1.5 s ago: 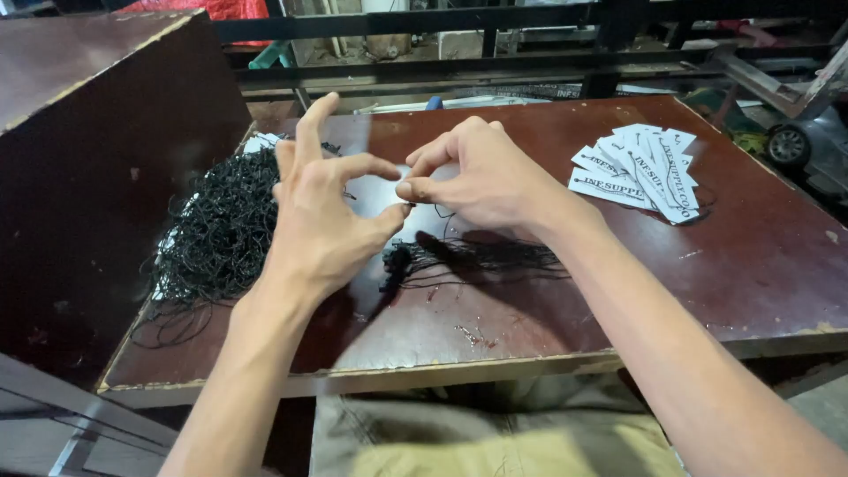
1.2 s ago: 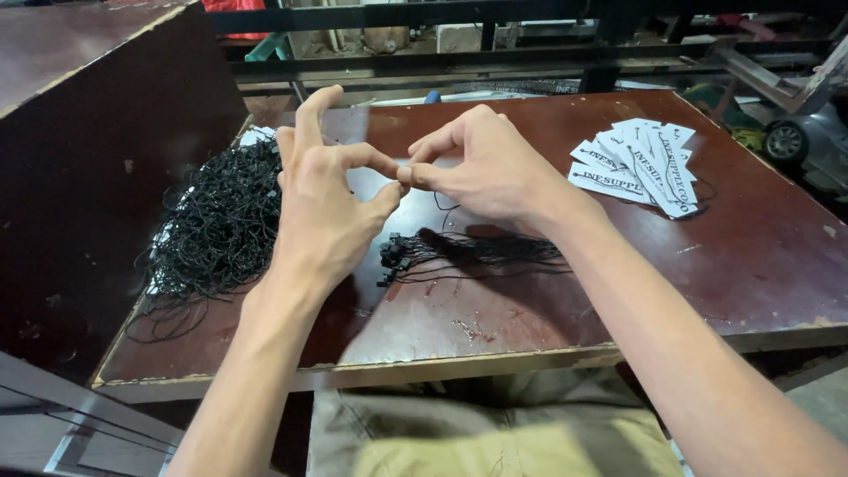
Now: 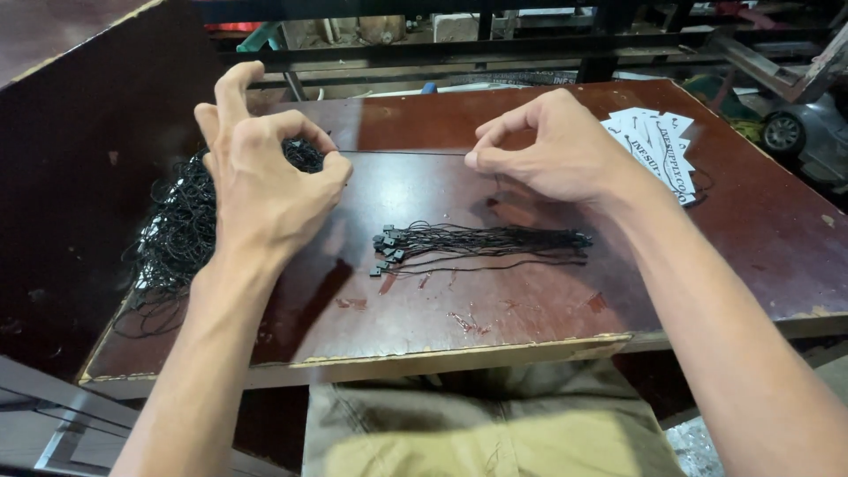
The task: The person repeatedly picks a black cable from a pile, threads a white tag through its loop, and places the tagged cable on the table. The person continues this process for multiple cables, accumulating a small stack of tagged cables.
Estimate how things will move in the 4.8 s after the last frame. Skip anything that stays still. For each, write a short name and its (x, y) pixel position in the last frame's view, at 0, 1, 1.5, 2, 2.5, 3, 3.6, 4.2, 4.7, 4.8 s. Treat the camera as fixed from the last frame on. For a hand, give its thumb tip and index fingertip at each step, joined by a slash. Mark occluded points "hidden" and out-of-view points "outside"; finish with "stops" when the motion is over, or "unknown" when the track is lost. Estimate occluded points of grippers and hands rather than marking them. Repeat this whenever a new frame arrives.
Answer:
thin black tag cord: (395, 152) (427, 201) (451, 194) (454, 194) (434, 160) (403, 152) (429, 150) (452, 154) (448, 180) (449, 185)
left hand: (336, 163)/(331, 164) (357, 186)/(360, 172) (440, 177)/(455, 168) (451, 177)/(459, 171) (425, 169)/(431, 174) (381, 159)/(385, 159) (354, 157)/(357, 154) (364, 149)/(370, 147) (361, 182)/(358, 178) (362, 187)/(358, 185)
right hand: (469, 161)/(473, 175) (495, 164)/(491, 173) (472, 158)/(468, 164) (458, 170)/(454, 174) (452, 160)/(451, 167) (468, 158)/(466, 167) (523, 153)/(521, 164) (550, 163)/(551, 172) (541, 182)/(553, 198) (539, 181)/(548, 194)

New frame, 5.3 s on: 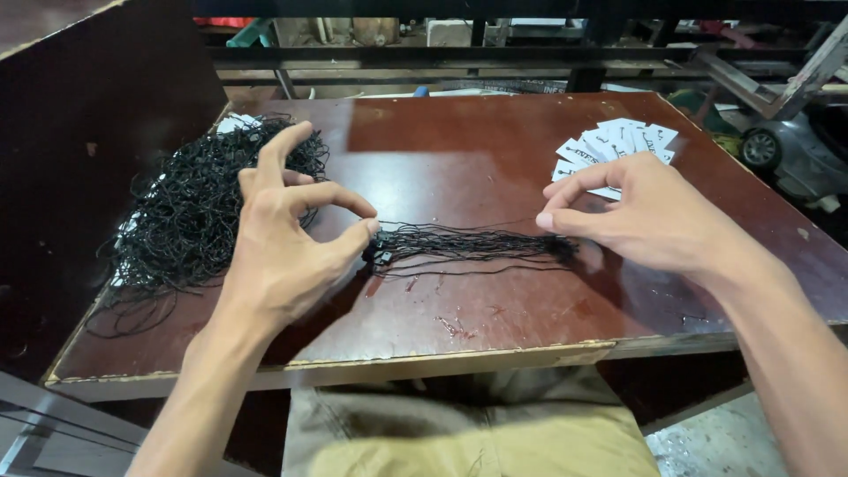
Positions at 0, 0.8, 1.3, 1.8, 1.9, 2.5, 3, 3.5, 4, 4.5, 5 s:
thin black tag cord: (457, 225) (475, 237) (472, 236) hidden hidden hidden hidden hidden hidden hidden hidden
thin black tag cord: hidden hidden hidden hidden hidden (320, 184) (341, 152) (374, 147) (380, 184) (370, 157) (383, 158)
left hand: (371, 231)/(371, 224) (381, 252)/(383, 251) (377, 241)/(379, 242) (292, 169)/(280, 169) (269, 172)/(259, 181) (307, 188)/(300, 181) (312, 183)/(291, 171) (304, 163)/(289, 163) (323, 201)/(321, 199) (276, 175)/(266, 183) (315, 178)/(293, 168)
right hand: (539, 222)/(548, 241) (561, 234)/(587, 270) (557, 224)/(582, 266) (415, 167)/(417, 170) (381, 169)/(381, 173) (329, 185)/(331, 194) (379, 125)/(376, 154) (444, 131)/(435, 151) (435, 172)/(432, 175) (453, 121)/(447, 146) (480, 132)/(468, 163)

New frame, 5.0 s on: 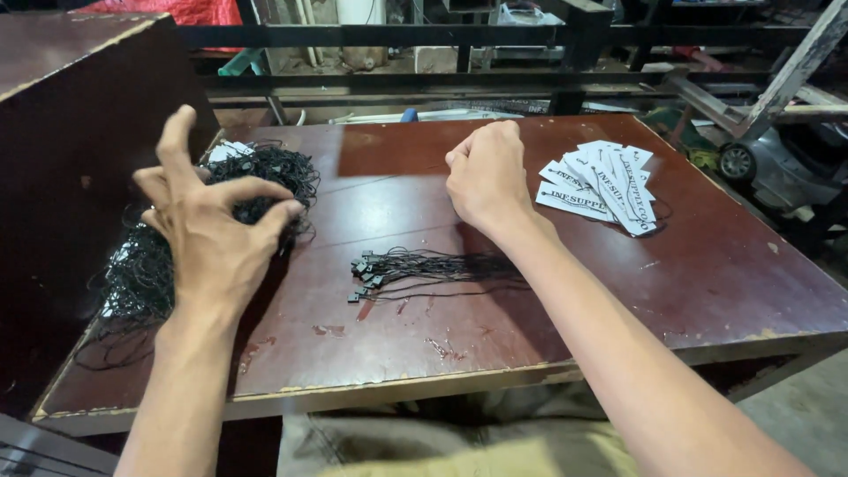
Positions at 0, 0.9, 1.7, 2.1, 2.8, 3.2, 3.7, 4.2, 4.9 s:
thin black tag cord: (371, 183) (394, 211) (382, 148) (382, 144) (384, 214) (370, 226) (372, 230) (372, 233) (377, 227)
left hand: (305, 204)/(283, 196) (384, 169)/(378, 148) (331, 168)/(337, 164) (298, 162)/(305, 155) (361, 187)/(364, 188) (351, 202)/(352, 203) (354, 206)/(359, 205) (353, 211)/(352, 211) (354, 207)/(358, 200)
right hand: (464, 157)/(453, 187) (398, 155)/(398, 178) (462, 132)/(449, 139) (488, 139)/(478, 145) (411, 201)/(390, 179) (366, 211)/(358, 206) (376, 201)/(376, 205) (375, 212)/(376, 210) (373, 210)/(366, 196)

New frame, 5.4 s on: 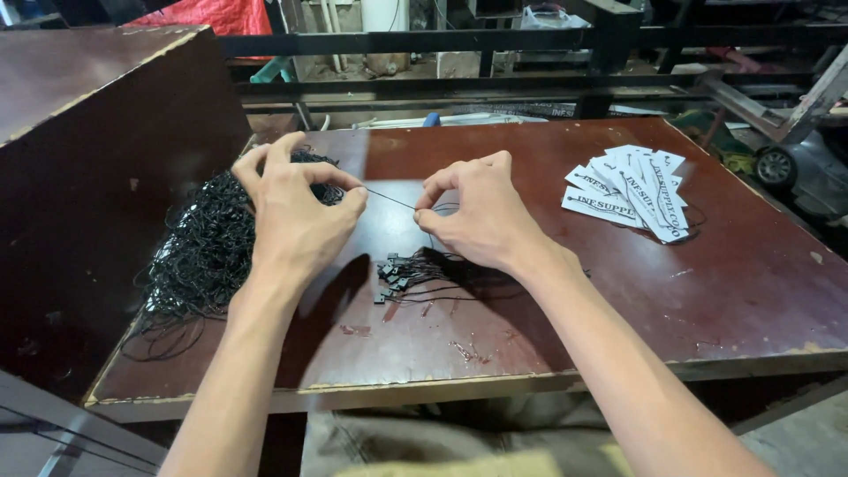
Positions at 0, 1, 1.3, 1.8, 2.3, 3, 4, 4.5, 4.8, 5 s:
thin black tag cord: (408, 207) (399, 199) (408, 195) (409, 201) (429, 176) (427, 169) (475, 253) (478, 263) hidden hidden
left hand: (355, 198)/(357, 193) (312, 206)/(304, 202) (313, 208)/(306, 202) (311, 199)/(308, 203) (422, 179)/(421, 184) (367, 171)/(364, 177) (372, 261)/(383, 257) (374, 254)/(382, 243) (329, 217)/(333, 203) (320, 219)/(322, 217)
right hand: (419, 220)/(422, 221) (480, 204)/(475, 197) (496, 199)/(493, 193) (499, 197)/(502, 202) (430, 188)/(423, 173) (491, 183)/(488, 189) (566, 245)/(563, 256) (569, 263)/(562, 268) (571, 256)/(559, 255) (556, 234)/(553, 239)

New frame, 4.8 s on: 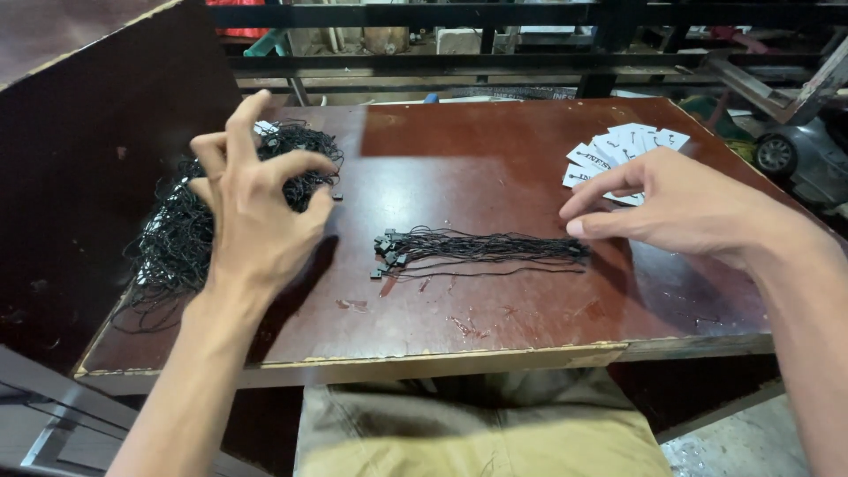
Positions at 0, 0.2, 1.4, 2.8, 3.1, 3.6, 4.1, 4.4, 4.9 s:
thin black tag cord: hidden hidden (328, 203) (387, 175) (402, 172) (345, 203) (354, 218) (369, 215) (401, 203)
left hand: (323, 190)/(327, 176) (314, 193)/(316, 191) (298, 192)/(288, 170) (319, 202)/(306, 213) (317, 201)/(303, 212) (347, 200)/(329, 198) (324, 188)/(323, 188) (311, 196)/(306, 201) (265, 197)/(244, 183)
right hand: (571, 232)/(559, 232) (557, 209)/(553, 214) (327, 198)/(344, 201) (462, 157)/(462, 172) (486, 151)/(491, 166) (334, 200)/(329, 182) (314, 189)/(346, 210) (346, 183)/(359, 203) (401, 168)/(400, 169)

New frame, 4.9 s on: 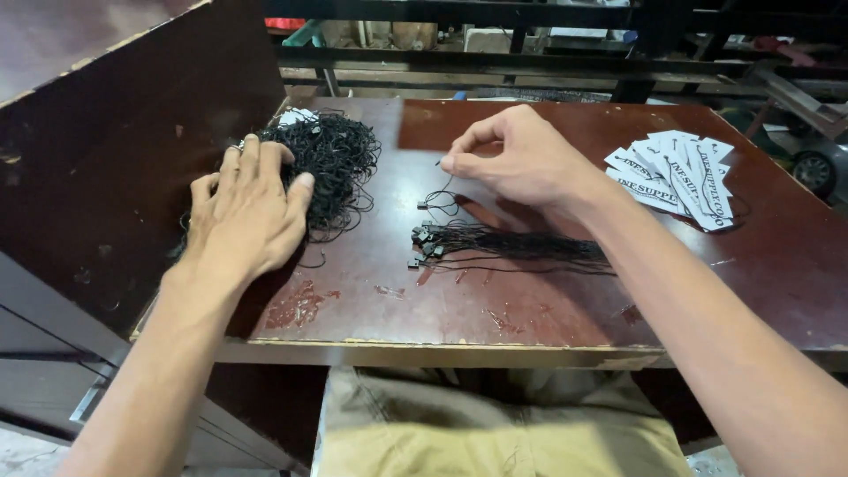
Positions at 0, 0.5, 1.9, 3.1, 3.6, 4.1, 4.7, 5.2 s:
thin black tag cord: (444, 195) (451, 190) (469, 153) (535, 249) hidden hidden hidden hidden
left hand: (309, 181)/(288, 167) (351, 145)/(351, 135) (446, 160)/(457, 165) (427, 255)/(431, 273) (462, 246)/(447, 194) (459, 273)/(454, 219) (392, 183)/(385, 167) (342, 173)/(334, 171)
right hand: (447, 160)/(445, 162) (464, 151)/(466, 161) (543, 158)/(544, 148) (637, 260)/(626, 264) (615, 257)/(606, 211) (594, 277)/(581, 230) (548, 255)/(563, 195) (455, 172)/(456, 159)

